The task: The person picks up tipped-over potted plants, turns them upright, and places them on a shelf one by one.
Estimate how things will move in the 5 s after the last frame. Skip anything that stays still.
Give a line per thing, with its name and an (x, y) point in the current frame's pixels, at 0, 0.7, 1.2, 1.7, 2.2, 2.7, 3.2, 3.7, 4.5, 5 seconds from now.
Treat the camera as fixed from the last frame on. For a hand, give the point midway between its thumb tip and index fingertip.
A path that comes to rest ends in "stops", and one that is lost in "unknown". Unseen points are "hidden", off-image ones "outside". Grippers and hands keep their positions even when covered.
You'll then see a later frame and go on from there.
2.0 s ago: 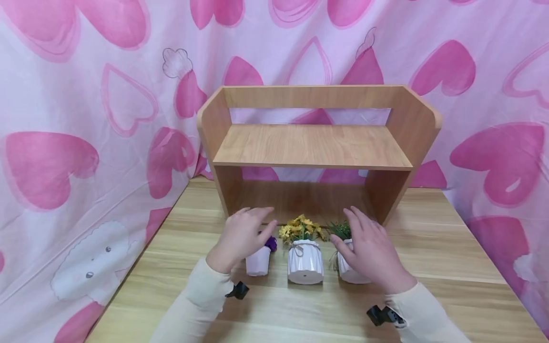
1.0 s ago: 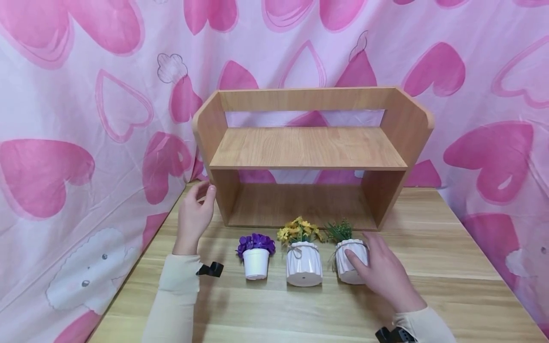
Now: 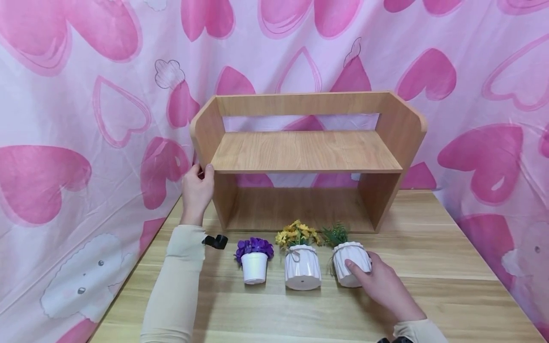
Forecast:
green plant with orange buds in white ribbed pot: (349, 258) (351, 258) (353, 257) (357, 257) (357, 258) (359, 264) stops
right hand: (360, 258) (362, 259) (366, 260) (368, 261) (368, 269) (370, 277) (369, 274) (366, 268) stops

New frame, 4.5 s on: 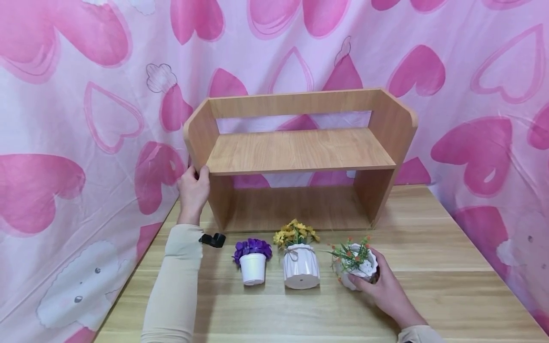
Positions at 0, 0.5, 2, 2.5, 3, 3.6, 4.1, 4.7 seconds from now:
green plant with orange buds in white ribbed pot: (355, 263) (356, 263) (362, 203) (365, 179) (366, 158) (362, 148) (357, 140) (354, 135)
right hand: (360, 263) (360, 263) (367, 203) (372, 176) (370, 157) (364, 143) (361, 136) (360, 130)

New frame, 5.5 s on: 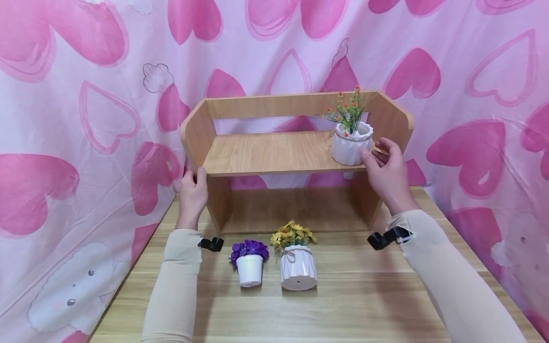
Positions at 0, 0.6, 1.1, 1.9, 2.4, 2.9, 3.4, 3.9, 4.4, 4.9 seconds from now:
right hand: (375, 142) (365, 181) (343, 212) (322, 245) (309, 257) (301, 257) (303, 258) (307, 253) (302, 255) (304, 266)

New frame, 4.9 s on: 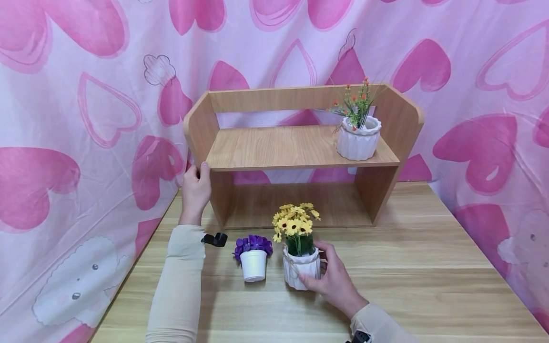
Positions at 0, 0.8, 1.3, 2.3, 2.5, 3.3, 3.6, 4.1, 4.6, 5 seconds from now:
yellow flowers in white ribbed pot: (299, 250) (302, 253) (301, 253) (302, 253) (301, 253) (306, 245) (308, 237) (313, 213) (309, 190) (307, 167)
right hand: (308, 263) (310, 270) (311, 268) (302, 262) (302, 262) (307, 255) (308, 247) (314, 222) (311, 200) (309, 176)

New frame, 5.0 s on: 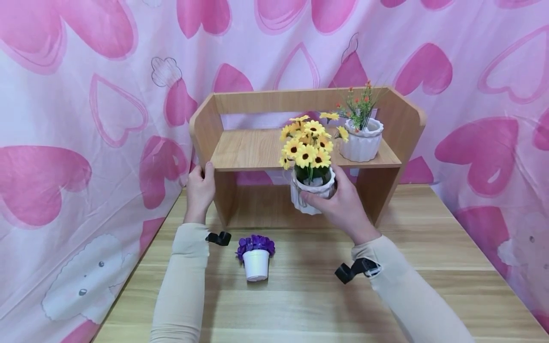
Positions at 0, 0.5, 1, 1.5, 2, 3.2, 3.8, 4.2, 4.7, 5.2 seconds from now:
yellow flowers in white ribbed pot: (311, 168) (309, 144) (307, 135) (307, 129) (304, 123) stops
right hand: (312, 176) (309, 152) (306, 141) (307, 138) (305, 133) (326, 142) (316, 171) (304, 198) (287, 225) (278, 244)

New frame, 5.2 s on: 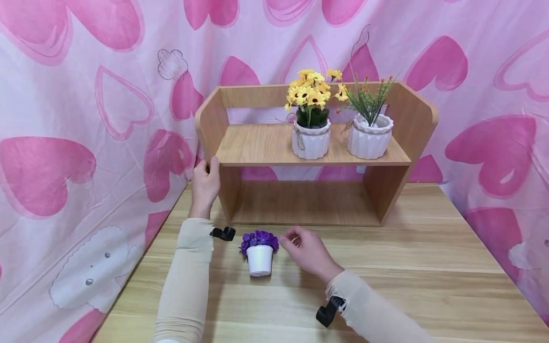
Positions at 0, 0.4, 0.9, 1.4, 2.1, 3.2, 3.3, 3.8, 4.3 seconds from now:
right hand: (282, 241) (273, 254) (266, 254) (261, 254) (262, 253) (264, 246) (264, 248) (266, 255) (267, 259)

